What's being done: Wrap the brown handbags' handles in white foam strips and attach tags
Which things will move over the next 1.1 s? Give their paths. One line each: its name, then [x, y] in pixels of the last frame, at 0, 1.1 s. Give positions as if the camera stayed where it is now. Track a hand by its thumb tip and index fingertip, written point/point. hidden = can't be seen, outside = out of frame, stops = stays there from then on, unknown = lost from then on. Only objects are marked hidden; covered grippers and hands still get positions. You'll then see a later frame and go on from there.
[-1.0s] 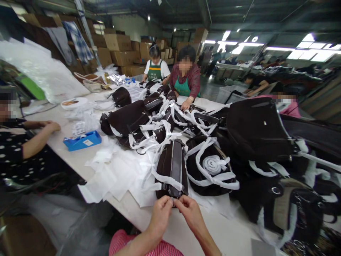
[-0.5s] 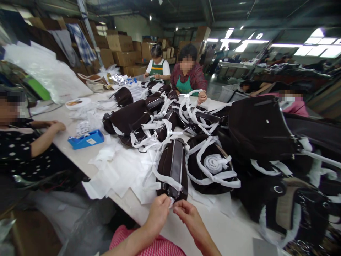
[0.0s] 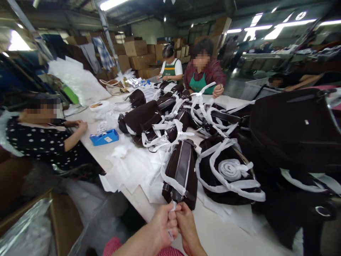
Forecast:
right hand: [172, 207]/[175, 210] [169, 195]/[163, 196]

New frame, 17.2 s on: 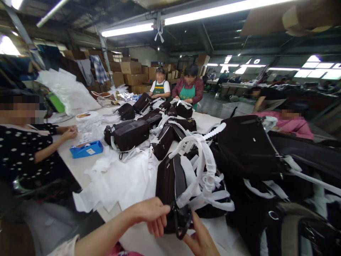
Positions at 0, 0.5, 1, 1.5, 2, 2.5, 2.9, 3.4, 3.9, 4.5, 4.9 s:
brown handbag with wrapped handles: [173, 192] [168, 188] [165, 187] [167, 185] [168, 185] [168, 186] [171, 190] [163, 176] [161, 171] [167, 175] [168, 174]
left hand: [176, 205]/[166, 227] [177, 212]/[179, 217] [170, 222]/[178, 225] [172, 220]/[173, 219] [165, 204]/[169, 205] [174, 217]/[174, 225] [177, 227]/[172, 229] [158, 195]/[156, 199] [158, 190]/[157, 199] [174, 204]/[186, 201] [172, 206]/[187, 202]
right hand: [181, 232]/[183, 209] [180, 211]/[178, 199] [180, 205]/[177, 213] [175, 216]/[177, 224] [183, 214]/[182, 217] [184, 211]/[180, 223] [185, 223]/[184, 235] [161, 200]/[160, 202] [160, 193]/[163, 194] [179, 217]/[193, 209] [184, 217]/[192, 211]

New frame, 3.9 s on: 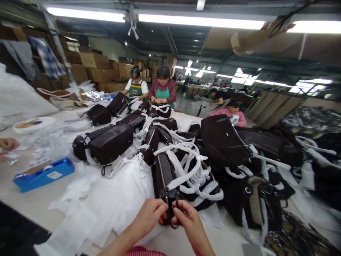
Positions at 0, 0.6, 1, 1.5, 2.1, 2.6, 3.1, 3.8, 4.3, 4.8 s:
brown handbag with wrapped handles: [165, 181] [172, 184] [172, 183] [171, 185] [172, 185] [172, 186] [174, 185] [176, 183] [183, 179] [187, 177]
left hand: [169, 204]/[168, 214] [188, 214]/[196, 206] [186, 216]/[197, 206] [182, 211]/[196, 203] [182, 212]/[193, 205] [186, 212]/[197, 206] [190, 210]/[189, 209] [203, 232]/[199, 232] [200, 214]/[199, 223] [201, 207]/[200, 216]
right hand: [173, 207]/[173, 206] [199, 226]/[205, 211] [201, 223]/[203, 213] [205, 222]/[209, 221] [204, 221]/[203, 221] [216, 223]/[213, 215] [208, 227]/[204, 220] [205, 232]/[200, 235] unknown

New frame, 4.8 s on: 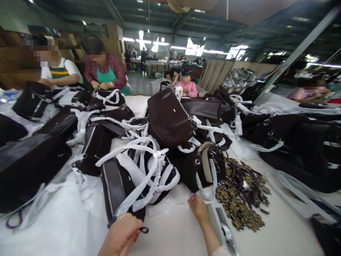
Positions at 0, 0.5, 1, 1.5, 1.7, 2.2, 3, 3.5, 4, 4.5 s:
brown handbag with wrapped handles: [121, 192] [115, 194] [106, 203] [97, 208] [100, 207] [100, 205] [106, 203] [104, 203] [104, 201] [104, 199]
short white foam strip: [160, 209] [160, 209] [166, 212] [144, 232] [137, 234] [141, 223] [154, 235] [141, 241] [140, 246] [141, 243]
left hand: [137, 229]/[138, 241] [133, 229]/[132, 242] [136, 234]/[139, 243] [127, 229]/[132, 239] [126, 222]/[132, 228] [125, 222]/[132, 228] [135, 231]/[139, 241] [140, 235]/[139, 242] [133, 241]/[139, 232] [131, 238]/[137, 227]
right hand: [192, 199]/[192, 201] [166, 203]/[164, 200] [175, 223]/[179, 228] outside/[155, 219] [149, 252]/[156, 208] [146, 219]/[146, 214] [163, 232]/[164, 236] [157, 236]/[158, 239] [149, 240]/[154, 248] [152, 238]/[157, 249]

